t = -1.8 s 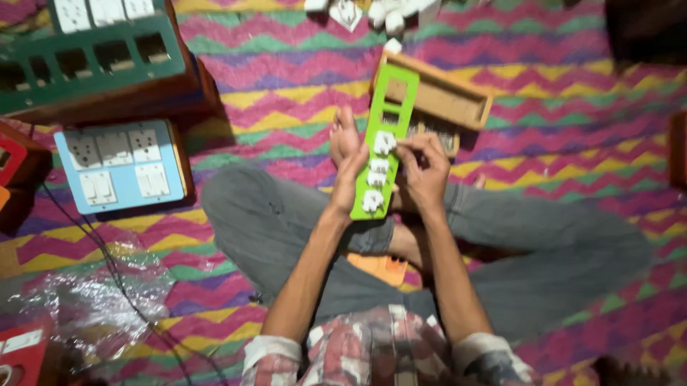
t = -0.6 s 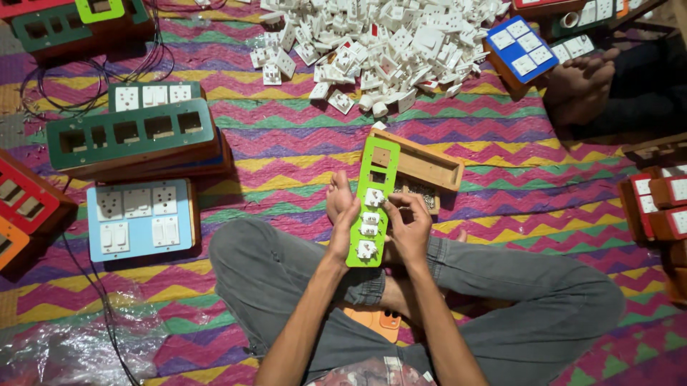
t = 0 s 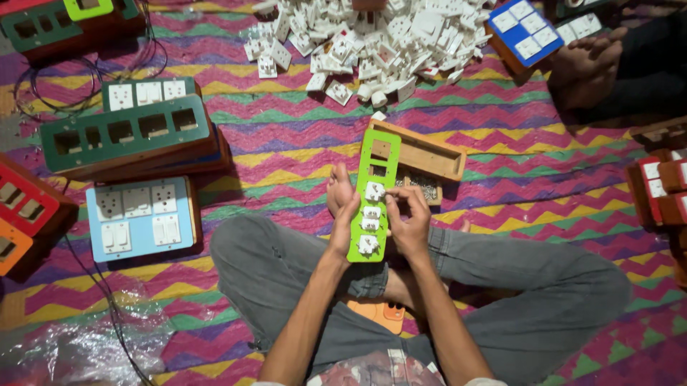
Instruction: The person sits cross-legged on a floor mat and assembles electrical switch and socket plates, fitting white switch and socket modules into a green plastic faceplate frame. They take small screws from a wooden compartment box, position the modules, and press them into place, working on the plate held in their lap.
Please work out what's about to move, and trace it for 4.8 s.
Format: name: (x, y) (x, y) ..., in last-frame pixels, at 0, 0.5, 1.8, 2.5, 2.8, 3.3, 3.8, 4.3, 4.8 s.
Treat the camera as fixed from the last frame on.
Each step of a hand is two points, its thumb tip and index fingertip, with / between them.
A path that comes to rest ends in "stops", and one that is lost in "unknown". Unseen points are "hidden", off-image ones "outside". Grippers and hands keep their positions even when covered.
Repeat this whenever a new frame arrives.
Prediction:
lime green faceplate with white switch and socket modules: (375, 195) (383, 194) (378, 190) (376, 190) (384, 194) (383, 200) (383, 201) (383, 202) (387, 206)
left hand: (356, 195)/(374, 187) (363, 197)/(384, 200) (361, 191)/(383, 190) (358, 193)/(378, 193) (367, 200)/(383, 200) (366, 201)/(382, 202) (369, 197)/(383, 194) (369, 201)/(385, 203) (375, 202)/(390, 203)
right hand: (387, 198)/(390, 191) (394, 198)/(399, 194) (408, 189)/(410, 185) (406, 183)/(401, 193) (399, 200)/(390, 196) (397, 204)/(388, 195) (398, 203)/(394, 197) (398, 201)/(390, 193) (402, 206)/(392, 201)

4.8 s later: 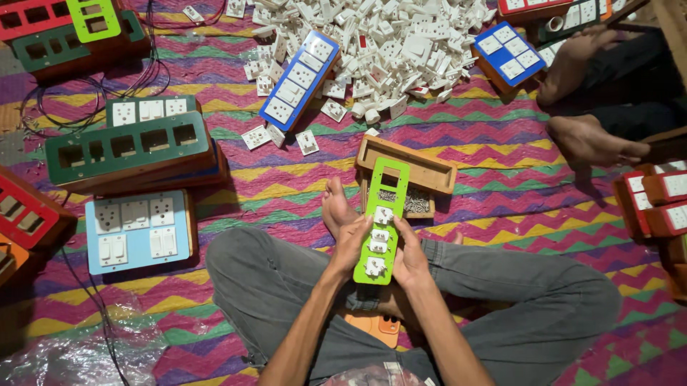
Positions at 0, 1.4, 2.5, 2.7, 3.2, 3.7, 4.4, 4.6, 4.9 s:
lime green faceplate with white switch and socket modules: (382, 220) (387, 220) (376, 223) (363, 217) (347, 210) (355, 212) (383, 238) (396, 238) (398, 241)
left hand: (371, 216)/(385, 216) (377, 220)/(389, 226) (373, 220)/(381, 219) (360, 218)/(357, 200) (347, 212)/(347, 203) (341, 213)/(350, 203) (371, 239)/(373, 220) (382, 240)/(385, 225) (385, 251)/(390, 229)
right hand: (397, 220)/(387, 215) (401, 220)/(395, 214) (392, 223)/(395, 218) (409, 218)/(412, 215) (422, 231)/(425, 229) (403, 228)/(402, 225) (408, 253)/(385, 250) (422, 245)/(404, 230) (420, 246)/(411, 225)

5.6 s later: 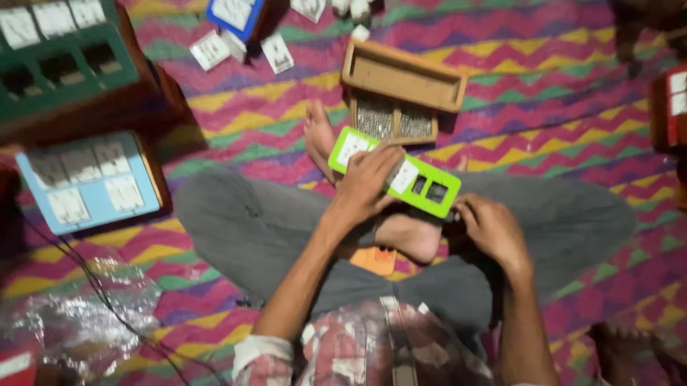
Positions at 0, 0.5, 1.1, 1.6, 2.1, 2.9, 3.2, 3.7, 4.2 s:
right hand: (461, 207)/(459, 202) (423, 135)/(423, 121) (420, 129)/(421, 126) (420, 129)/(425, 127) (416, 126)/(417, 115) (425, 122)/(431, 124) (444, 140)/(441, 136) (433, 166)/(433, 165) (423, 164)/(425, 157)

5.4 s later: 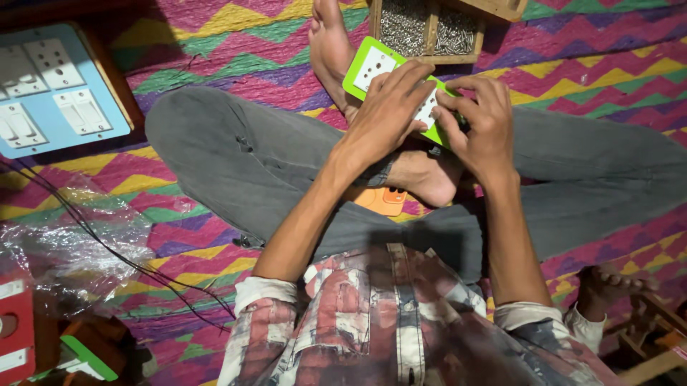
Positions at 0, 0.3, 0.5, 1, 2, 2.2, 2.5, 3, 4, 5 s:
lime green faceplate with white switch and socket modules: (414, 96) (415, 97) (414, 97) (421, 89) (417, 58) (338, 44) (323, 31) (341, 36) (357, 41) (358, 45)
left hand: (420, 130)/(433, 83) (421, 130)/(434, 83) (422, 129)/(432, 59) (375, 70)/(346, 28) (394, 108)/(386, 56) (343, 57)/(342, 24) (297, 43)/(340, 28) (308, 49)/(361, 40) (331, 52)/(358, 26) (325, 58)/(360, 30)
right hand: (435, 110)/(443, 99) (426, 147)/(440, 99) (428, 142)/(447, 92) (427, 132)/(478, 83) (500, 61)/(557, 12) (444, 33)/(448, 25) (404, 34)/(405, 17) (404, 31)/(409, 24) (381, 42)/(386, 29) (375, 65)/(399, 44)

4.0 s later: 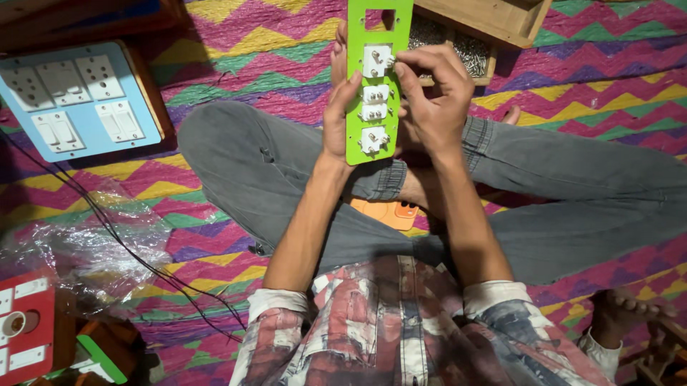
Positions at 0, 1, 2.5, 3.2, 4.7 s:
lime green faceplate with white switch and socket modules: (377, 64) (378, 68) (376, 67) (377, 66) (340, 46)
left hand: (352, 73)/(378, 50) (346, 79)/(380, 54) (347, 79)/(377, 54) (347, 79)/(379, 57) (316, 33)/(343, 20)
right hand: (400, 65)/(405, 54) (393, 86)/(417, 67) (393, 84)/(410, 75) (397, 91)/(408, 71) (444, 92)/(438, 87)

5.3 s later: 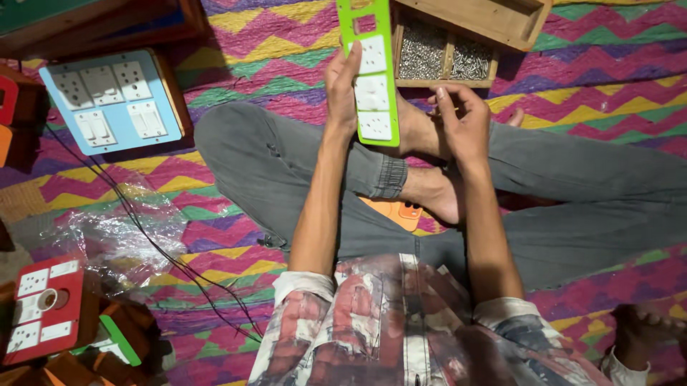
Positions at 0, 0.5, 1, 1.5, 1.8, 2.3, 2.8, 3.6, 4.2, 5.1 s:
lime green faceplate with white switch and socket modules: (370, 59) (377, 77) (409, 68) (413, 63) (416, 59) (422, 67) (411, 75) (407, 74) (415, 75) (438, 72)
left hand: (354, 38)/(375, 34) (365, 73)/(357, 48) (410, 51)/(408, 38) (412, 52)/(409, 41) (417, 62)/(400, 22) (419, 69)/(409, 40) (408, 74)/(402, 49) (404, 74)/(397, 49) (412, 75)/(404, 50) (426, 110)/(422, 66)
right hand: (439, 91)/(434, 89) (464, 77)/(472, 58) (463, 50)/(467, 45) (488, 38)/(494, 45) (487, 51)/(486, 53) (465, 70)/(466, 60) (438, 82)/(438, 75) (422, 87)/(424, 79) (432, 86)/(449, 80) (496, 110)/(487, 114)

